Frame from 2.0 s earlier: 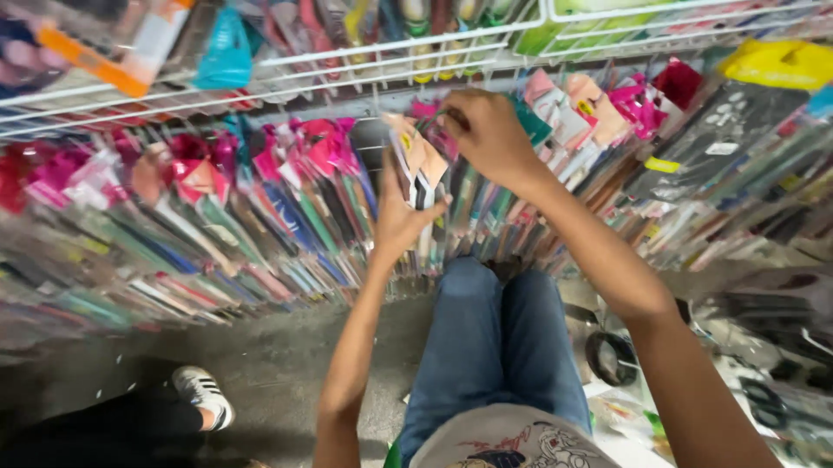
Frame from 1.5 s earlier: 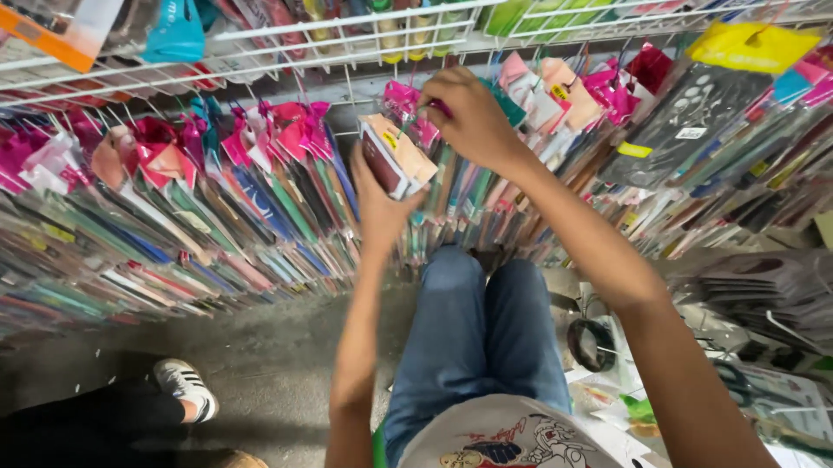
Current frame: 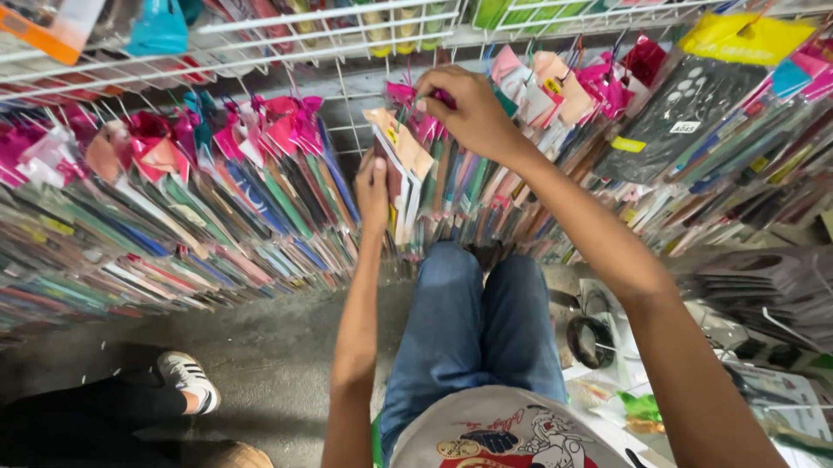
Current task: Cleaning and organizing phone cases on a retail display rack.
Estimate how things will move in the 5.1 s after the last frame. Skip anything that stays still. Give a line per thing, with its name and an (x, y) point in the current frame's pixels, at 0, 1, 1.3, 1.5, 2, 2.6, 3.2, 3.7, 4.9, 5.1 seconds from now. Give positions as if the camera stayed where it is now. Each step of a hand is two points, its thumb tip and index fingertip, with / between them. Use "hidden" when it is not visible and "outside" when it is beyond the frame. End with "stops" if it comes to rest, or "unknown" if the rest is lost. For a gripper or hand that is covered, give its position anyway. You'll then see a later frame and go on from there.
bunch of phone cases with peach headers: (402, 169) (394, 149) (402, 136) (407, 130) (399, 122) (402, 125) (403, 130) (414, 147) (562, 300) (562, 300)
left hand: (378, 159)/(386, 147) (418, 172)/(378, 133) (430, 156)/(390, 101) (431, 152)/(391, 89) (426, 134)/(394, 81) (422, 138)/(399, 86) (424, 137)/(394, 90) (437, 169)/(389, 132) (698, 441)/(696, 440) (659, 390)/(658, 387)
right hand: (420, 104)/(424, 95) (418, 107)/(412, 96) (417, 92)/(412, 76) (434, 84)/(431, 71) (440, 84)/(438, 79) (427, 68)/(433, 63) (410, 63)/(429, 61) (435, 97)/(443, 81) outside (718, 466)/(713, 462)

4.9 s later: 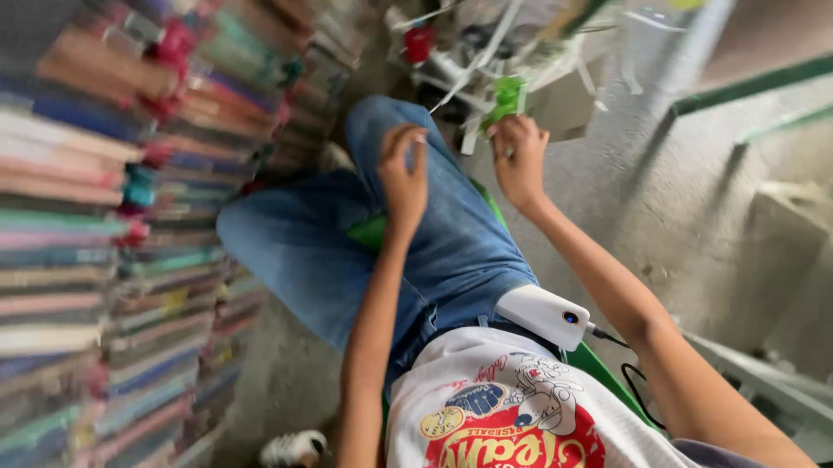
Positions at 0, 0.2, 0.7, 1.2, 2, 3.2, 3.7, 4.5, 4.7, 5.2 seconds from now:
pink cloth: hidden (429, 135) (438, 158) (443, 174) (450, 144) (412, 137) (444, 208) (445, 269) (383, 194) (158, 18)
left hand: (418, 137)/(423, 133) (352, 142)/(357, 136) (375, 143)/(379, 138) (422, 150)/(420, 142) (427, 142)/(422, 134) (397, 130)/(388, 114) (417, 240)/(387, 181) (381, 204)/(390, 190) (285, 200)/(298, 185) outside
right hand: (489, 140)/(487, 135) (471, 119)/(469, 119) (422, 173)/(418, 162) (425, 159)/(435, 159) (450, 154)/(466, 155) (440, 136)/(430, 116) (459, 145)/(449, 104) (461, 245)/(438, 211) (409, 158)/(383, 126) outside

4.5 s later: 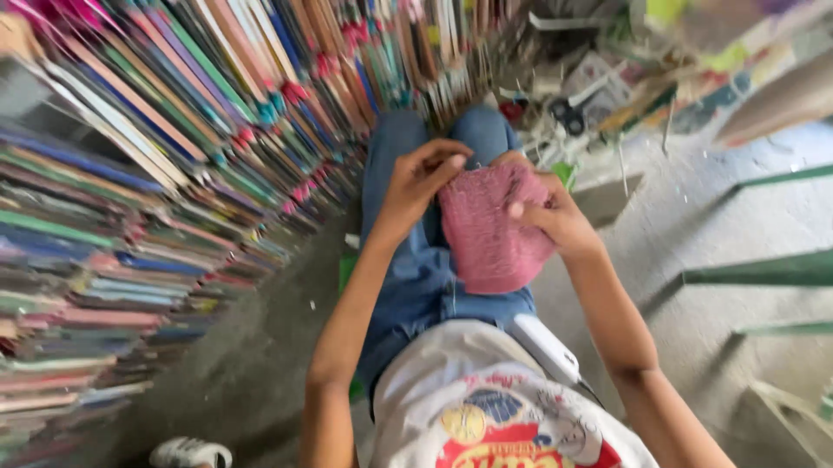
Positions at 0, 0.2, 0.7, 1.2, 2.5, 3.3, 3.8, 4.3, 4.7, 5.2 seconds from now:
pink cloth: (495, 225) (466, 154) outside outside outside (511, 255) (515, 210) (504, 213) (487, 210) (491, 203)
black phone case in yellow-topped packet: outside outside outside outside outside (476, 215) (532, 170) (520, 177) (506, 167) (509, 148)
stack of yellow-topped phone case packets with a brown case: hidden hidden hidden hidden outside (493, 203) (551, 164) (538, 175) (528, 166) (548, 140)
left hand: (460, 161)/(467, 157) (381, 131)/(394, 127) outside outside outside (403, 253)/(410, 234) (494, 264)/(503, 243) (497, 307)/(507, 288) (388, 260)/(390, 259) (501, 124)/(484, 99)
right hand: (507, 218)/(497, 189) (494, 138)/(480, 111) outside outside outside (516, 203)/(524, 218) (562, 175)/(552, 183) (548, 186)/(541, 195) (534, 181)/(518, 186) (531, 164)/(508, 172)

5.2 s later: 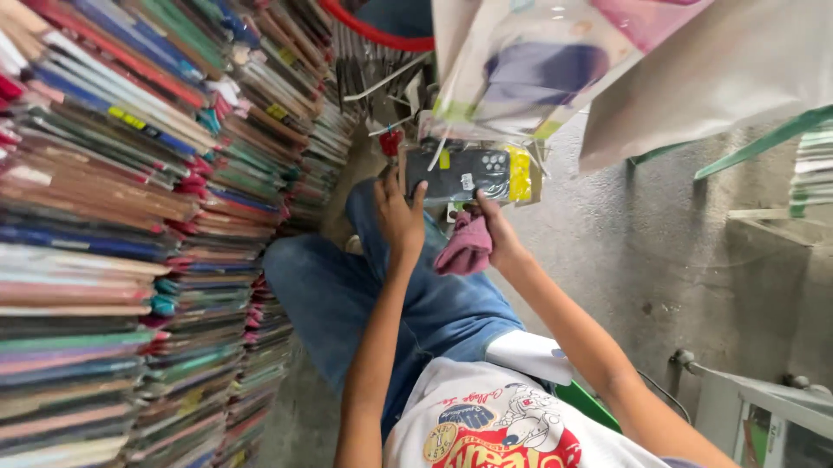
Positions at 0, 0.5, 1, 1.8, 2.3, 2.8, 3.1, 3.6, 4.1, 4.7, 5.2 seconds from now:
pink cloth: (465, 244) (455, 245) (483, 324) (418, 274) (464, 277) (458, 277) (444, 278) (434, 288) (419, 334) (412, 317) (419, 291)
black phone case in yellow-topped packet: (466, 174) (475, 183) (420, 276) (446, 310) (449, 310) (449, 305) (432, 312) (423, 336) (411, 310) (420, 318) (416, 334)
stack of yellow-topped phone case packets with a brown case: (463, 182) (467, 176) (482, 201) stops
left hand: (423, 184)/(397, 172) (426, 212)/(414, 196) (380, 241)/(425, 229) (406, 293)/(433, 273) (457, 326)/(448, 287) (442, 327)/(450, 306) (415, 334)/(441, 294) (405, 358)/(421, 294) (404, 331)/(426, 295) (406, 343)/(425, 308) (427, 347)/(418, 294)
right hand: (480, 191)/(464, 209) (471, 198)/(467, 202) (439, 289)/(435, 289) (414, 273)/(419, 237) (455, 288)/(501, 234) (457, 283)/(463, 261) (437, 297)/(441, 276) (423, 302)/(429, 282) (425, 339)/(426, 314) (405, 322)/(412, 294) (417, 296)/(425, 283)

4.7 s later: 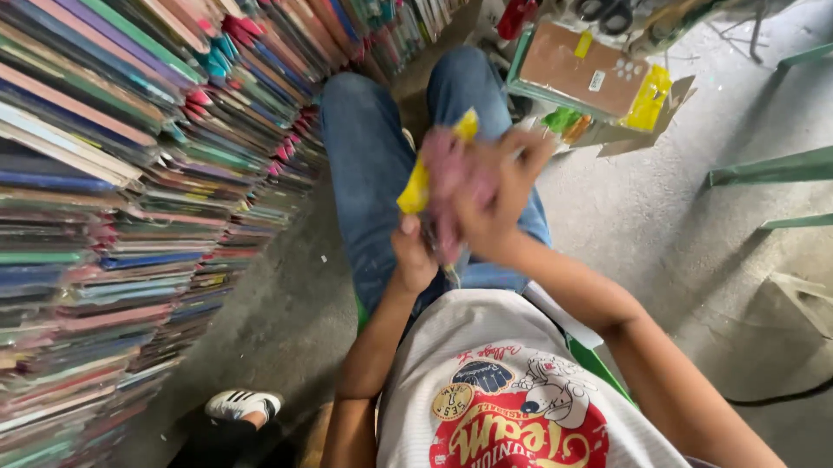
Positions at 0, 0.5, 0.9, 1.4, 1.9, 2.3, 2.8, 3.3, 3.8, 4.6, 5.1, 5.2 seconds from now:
pink cloth: (456, 182) (474, 155) (468, 181) (437, 232) (437, 219) (449, 219) (477, 134) (499, 132) (489, 171) (492, 223) (490, 223) (514, 199)
black phone case in yellow-topped packet: (429, 198) (445, 205) (437, 197) (439, 175) (405, 156) (405, 150) (448, 191) (445, 181) (425, 110) (445, 108) (445, 102) (494, 128)
left hand: (408, 218)/(437, 190) (461, 221)/(456, 164) (405, 181)/(439, 150) (358, 166)/(434, 102) (361, 146)/(386, 105) (390, 161)/(411, 133) (442, 183)/(459, 139) (461, 182)/(450, 140) (441, 153)/(414, 132) (444, 133)/(433, 118) (447, 128)/(433, 110) (478, 149)/(460, 130)
right hand: (443, 185)/(470, 155) (470, 161)/(484, 149) (461, 181)/(471, 157) (435, 232)/(440, 202) (440, 219)/(448, 198) (441, 224)/(457, 200) (467, 152)/(489, 128) (480, 137)/(502, 102) (479, 149)/(497, 127) (478, 200)/(486, 153) (480, 196)/(482, 166) (523, 156)/(527, 123)

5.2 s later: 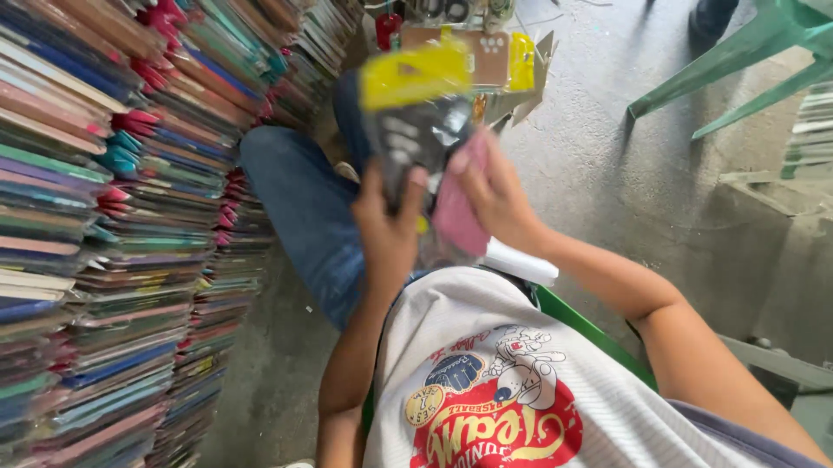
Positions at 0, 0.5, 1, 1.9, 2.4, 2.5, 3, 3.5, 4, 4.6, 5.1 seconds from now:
pink cloth: (463, 202) (447, 194) (431, 223) (397, 174) (437, 113) (448, 114) (458, 168) (456, 206) (437, 245) (459, 214) (471, 187)
black phone case in yellow-topped packet: (419, 143) (402, 144) (392, 134) (404, 108) (424, 190) (425, 175) (417, 170) (421, 155) (373, 177) (425, 167) (450, 187)
left hand: (408, 166)/(391, 153) (397, 182)/(382, 171) (409, 191)/(372, 129) (401, 203)/(425, 197) (433, 218)/(405, 151) (461, 221)/(417, 156) (414, 192)/(402, 175) (412, 186)/(383, 157) (364, 206)/(387, 172) (424, 196)/(404, 137) (436, 215)/(433, 184)
right hand: (457, 160)/(455, 129) (423, 178)/(427, 152) (423, 215)/(419, 163) (407, 242)/(378, 219) (402, 189)/(400, 129) (453, 144)/(445, 77) (464, 131)/(453, 128) (474, 169)/(469, 166) (443, 187)/(427, 159) (418, 268)/(404, 177) (410, 202)/(430, 138)

